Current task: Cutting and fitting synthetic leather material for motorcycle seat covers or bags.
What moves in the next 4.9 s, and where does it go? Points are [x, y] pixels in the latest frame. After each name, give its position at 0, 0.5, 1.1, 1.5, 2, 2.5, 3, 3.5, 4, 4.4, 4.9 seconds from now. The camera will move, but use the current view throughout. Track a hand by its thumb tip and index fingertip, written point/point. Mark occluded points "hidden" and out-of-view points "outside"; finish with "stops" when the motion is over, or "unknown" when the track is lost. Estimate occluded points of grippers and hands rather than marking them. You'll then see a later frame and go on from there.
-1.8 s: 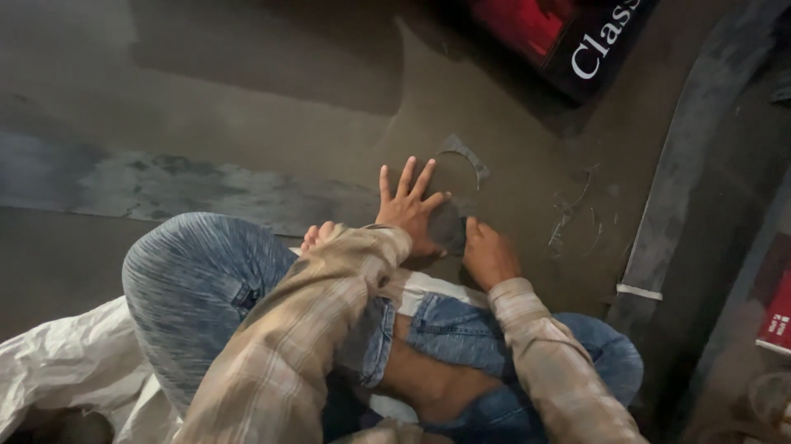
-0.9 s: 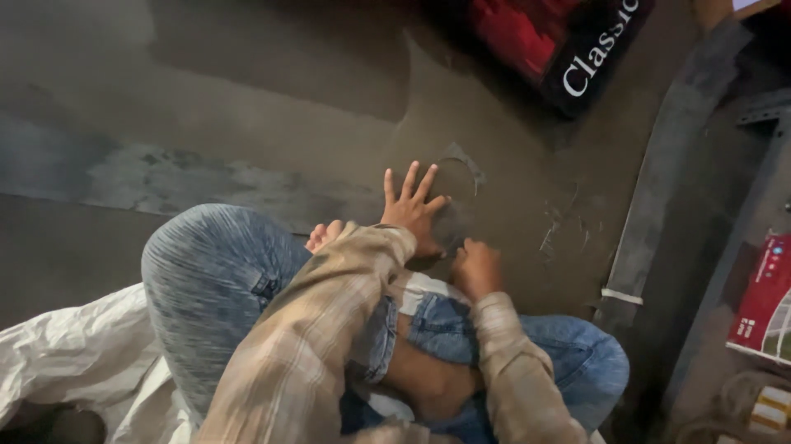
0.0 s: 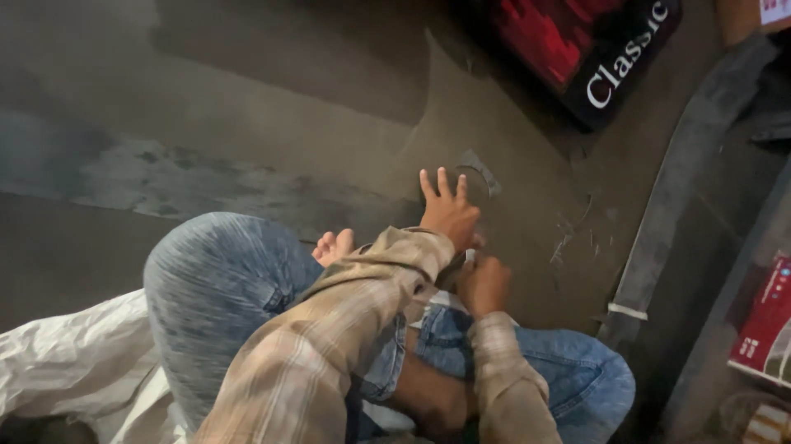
long grey synthetic leather strip: [235, 187] [235, 187] [235, 187] [235, 187] [235, 187] [235, 187] [258, 201] [300, 202] [280, 194] [288, 183] [301, 181]
yellow-handled cutter blade: [470, 258] [463, 264] [470, 264] [467, 262] [462, 269] [454, 280] [563, 249] stops
left hand: [483, 249]/[466, 221] [472, 238]/[474, 219] [467, 235]/[471, 221] [466, 243]/[468, 222] [468, 240]/[472, 223] [469, 242]/[466, 218] [443, 261]/[440, 243] [463, 286]/[460, 257] [467, 294]/[450, 256] [463, 299]/[451, 262] [455, 269]/[456, 257]
right hand: [467, 260]/[470, 263] [457, 266]/[461, 272] [465, 269]/[471, 260] [463, 265]/[469, 258] [456, 272]/[461, 274] [449, 287]/[455, 278] [466, 279]/[462, 271] [452, 304]/[454, 309] [485, 287]/[474, 282] [501, 270]/[485, 270] [459, 274]/[490, 248]

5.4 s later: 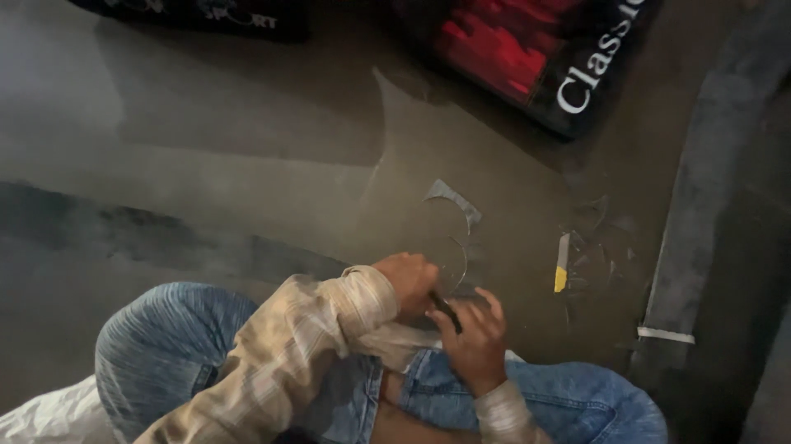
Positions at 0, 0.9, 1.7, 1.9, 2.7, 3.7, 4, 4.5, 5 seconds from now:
long grey synthetic leather strip: [222, 257] [216, 220] [217, 236] [219, 233] [209, 232] [213, 248] [212, 247] [214, 246] [220, 242]
left hand: [429, 307]/[435, 298] [442, 311]/[441, 298] [441, 311]/[440, 294] [440, 310]/[445, 295] [432, 308]/[436, 295] [438, 297]/[436, 293] [431, 298]/[441, 289] [436, 296]/[442, 289] [453, 297]/[445, 285]
right hand: [433, 312]/[446, 305] [461, 334]/[482, 320] [458, 318]/[470, 308] [456, 313]/[469, 307] [456, 315]/[458, 312] [454, 306]/[458, 295] [450, 311]/[452, 303] [464, 298]/[460, 299] [513, 279]/[498, 279]

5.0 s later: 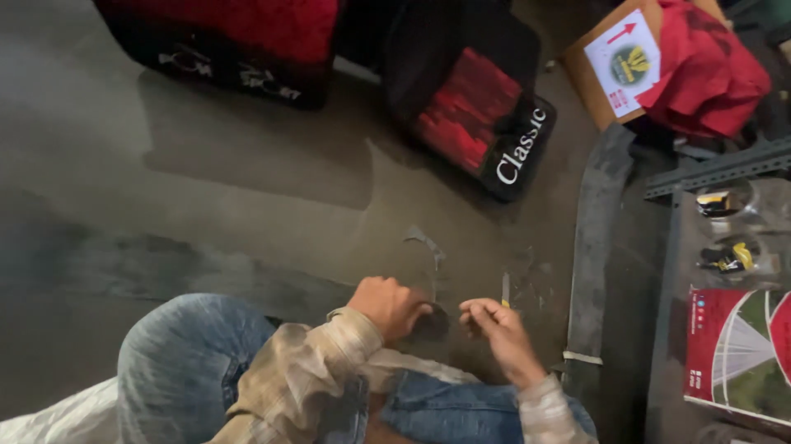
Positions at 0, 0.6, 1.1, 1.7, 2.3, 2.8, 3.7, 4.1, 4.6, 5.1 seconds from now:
long grey synthetic leather strip: [216, 276] [254, 309] [249, 303] [259, 306] [263, 305] [261, 307] [259, 308] [270, 306] [267, 304] [258, 285]
yellow-handled cutter blade: [506, 292] [499, 297] [503, 306] [411, 285] [401, 281] [451, 300] [435, 294] [438, 284] [428, 288] [450, 296]
left hand: [432, 318]/[424, 310] [395, 281]/[383, 284] [404, 285]/[383, 286] [392, 280]/[388, 283] [395, 280]/[389, 285] [400, 284]/[384, 285] [392, 288]/[385, 286] [397, 283]/[381, 284] [390, 286]/[387, 284] [395, 268]/[376, 258]
right hand: [476, 307]/[463, 309] [494, 312]/[501, 315] [492, 315]/[501, 315] [422, 310]/[423, 285] [420, 289]/[421, 281] [455, 320]/[456, 307] [419, 320]/[427, 305] [426, 305]/[433, 288] [404, 308]/[417, 285] [431, 307]/[425, 300]

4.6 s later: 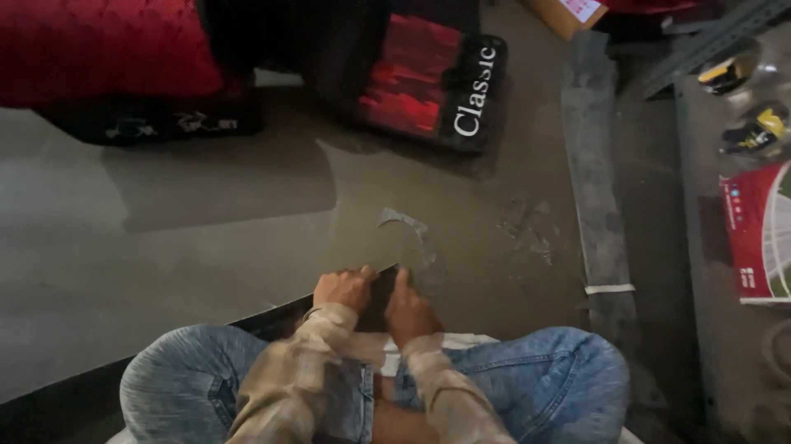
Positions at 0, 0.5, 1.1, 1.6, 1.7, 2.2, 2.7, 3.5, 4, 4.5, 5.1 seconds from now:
long grey synthetic leather strip: [253, 326] [235, 311] [230, 311] [254, 314] [250, 313] [244, 318] [253, 318] [248, 316] [252, 316] [265, 327] [260, 328]
yellow-handled cutter blade: [403, 269] [427, 271] [429, 232] [415, 245] [413, 244] [419, 235] [432, 225] [427, 227] [424, 233] [420, 240] [416, 237]
left hand: [370, 277]/[368, 276] [365, 259]/[348, 255] [394, 278]/[377, 206] [381, 265]/[374, 219] [382, 264]/[374, 219] [383, 262]/[372, 217] [380, 263]/[365, 212] [379, 272]/[373, 213] [381, 282]/[373, 223] [402, 264]/[395, 244] [401, 265]/[394, 248]
right hand: [395, 294]/[401, 268] [419, 287]/[414, 281] [431, 241]/[426, 242] [412, 252]/[418, 254] [413, 249]/[418, 251] [416, 243]/[423, 244] [422, 245]/[431, 238] [420, 240]/[426, 234] [429, 253]/[432, 245] [420, 261]/[423, 252] [419, 253]/[425, 246]

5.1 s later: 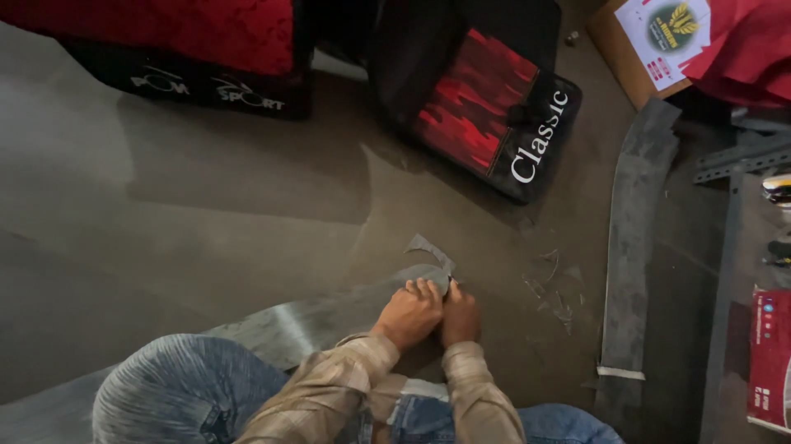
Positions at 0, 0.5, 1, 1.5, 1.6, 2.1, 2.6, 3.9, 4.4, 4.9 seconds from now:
long grey synthetic leather strip: [266, 335] [263, 331] [251, 326] [226, 332] [223, 326] [247, 313] [301, 308] [341, 339] [314, 341] [326, 341]
yellow-handled cutter blade: [450, 276] [436, 267] [418, 259] [454, 278] [462, 282] [505, 304] [579, 349] [563, 341] [556, 341] [484, 316]
left hand: [428, 302]/[425, 281] [417, 298]/[415, 286] [405, 296]/[402, 287] [403, 294]/[405, 278] [397, 269]/[393, 258] [447, 317]/[449, 272] [487, 376]/[487, 302] [468, 394]/[469, 311] [447, 327]/[435, 312] [436, 315]/[436, 315]
right hand: [445, 291]/[451, 284] [435, 287]/[437, 277] [418, 278]/[422, 272] [405, 258]/[413, 255] [409, 266]/[408, 274] [501, 303]/[488, 303] [498, 348]/[489, 328] [562, 346]/[574, 355] [545, 351]/[548, 342] [481, 341]/[488, 315]

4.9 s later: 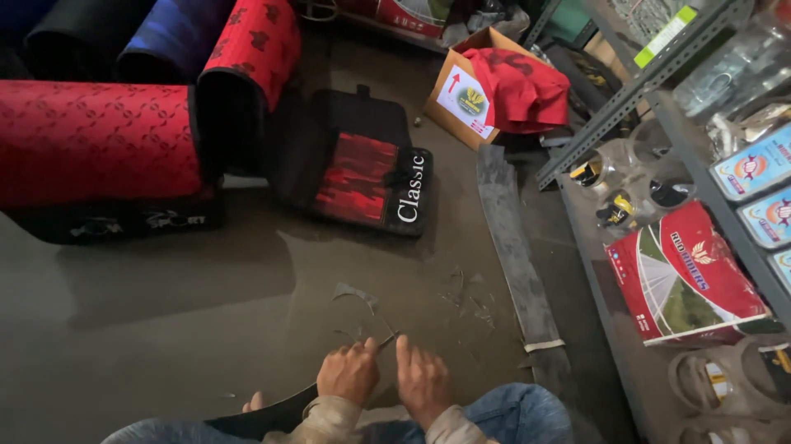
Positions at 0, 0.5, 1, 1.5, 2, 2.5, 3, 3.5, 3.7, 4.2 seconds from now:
long grey synthetic leather strip: [272, 417] [271, 408] [263, 417] [250, 418] [254, 404] [254, 397] [244, 407] [235, 411] [234, 413] [228, 415]
yellow-handled cutter blade: [398, 335] [431, 335] [441, 357] [450, 376] [459, 395] [453, 393] [406, 347] [388, 336] stops
left hand: [365, 354]/[366, 354] [381, 352]/[368, 338] [392, 366]/[376, 356] [394, 374]/[376, 362] [370, 349]/[357, 346] [354, 348]/[353, 344] [359, 361]/[355, 352] stops
right hand: [410, 361]/[407, 336] [430, 360]/[437, 341] [451, 355]/[444, 339] [427, 376]/[418, 347] [459, 392]/[461, 375] [456, 388]/[452, 380] [407, 357]/[407, 351] [396, 366]/[397, 343] [398, 361]/[399, 339] [398, 369]/[395, 346]

